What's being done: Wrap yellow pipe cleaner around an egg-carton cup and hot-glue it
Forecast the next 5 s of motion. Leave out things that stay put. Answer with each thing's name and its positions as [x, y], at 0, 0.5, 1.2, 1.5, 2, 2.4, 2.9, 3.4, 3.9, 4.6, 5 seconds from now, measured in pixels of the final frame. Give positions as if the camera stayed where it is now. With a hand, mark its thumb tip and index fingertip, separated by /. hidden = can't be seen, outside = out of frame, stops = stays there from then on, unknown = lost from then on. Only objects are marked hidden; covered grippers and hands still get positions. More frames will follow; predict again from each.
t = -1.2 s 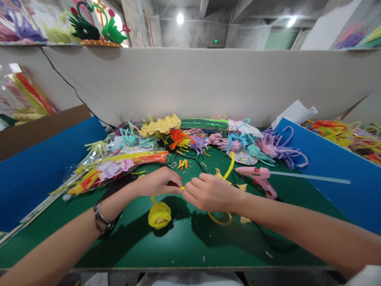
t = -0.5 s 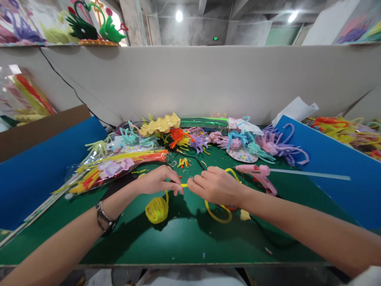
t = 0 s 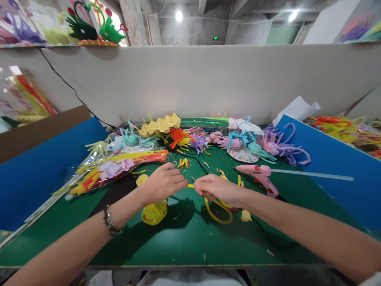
egg-carton cup wrapped in yellow pipe cleaner: [154, 212] [155, 208] [154, 209] [153, 202] [157, 208] [153, 214] [151, 219] [155, 219] [155, 219] [161, 216] [165, 192]
long yellow pipe cleaner: [207, 204] [207, 203] [207, 204] [207, 203] [209, 206] [210, 209] [208, 207] [206, 206] [206, 207] [203, 197] [206, 200]
left hand: [188, 182]/[181, 185] [190, 187]/[184, 196] [190, 187]/[186, 199] [188, 184]/[184, 192] [188, 188]/[185, 195] [187, 198]/[182, 201] [186, 183]/[178, 188] [187, 182]/[183, 188] [189, 185]/[183, 190] [164, 218]/[159, 195] [165, 197]/[162, 170]
right hand: [194, 182]/[201, 194] [198, 182]/[199, 186] [200, 182]/[195, 181] [197, 180]/[199, 188] [197, 183]/[196, 185] [196, 189]/[195, 189] [195, 186]/[202, 195] [196, 183]/[196, 187] [194, 185]/[197, 194] [208, 187]/[207, 193] [218, 201]/[206, 182]

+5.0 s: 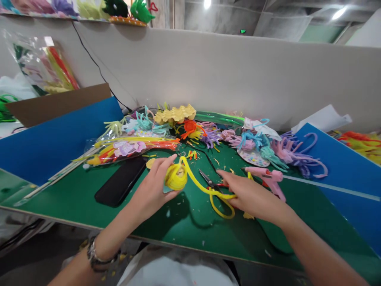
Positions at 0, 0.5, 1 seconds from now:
egg-carton cup wrapped in yellow pipe cleaner: [176, 177] [197, 159] [200, 170]
long yellow pipe cleaner: [212, 193] [209, 197] [211, 205]
left hand: [175, 182]/[177, 156] [190, 166]/[207, 144] [197, 179]/[206, 152]
right hand: [225, 197]/[215, 176] [210, 158]/[207, 135] [222, 166]/[215, 161]

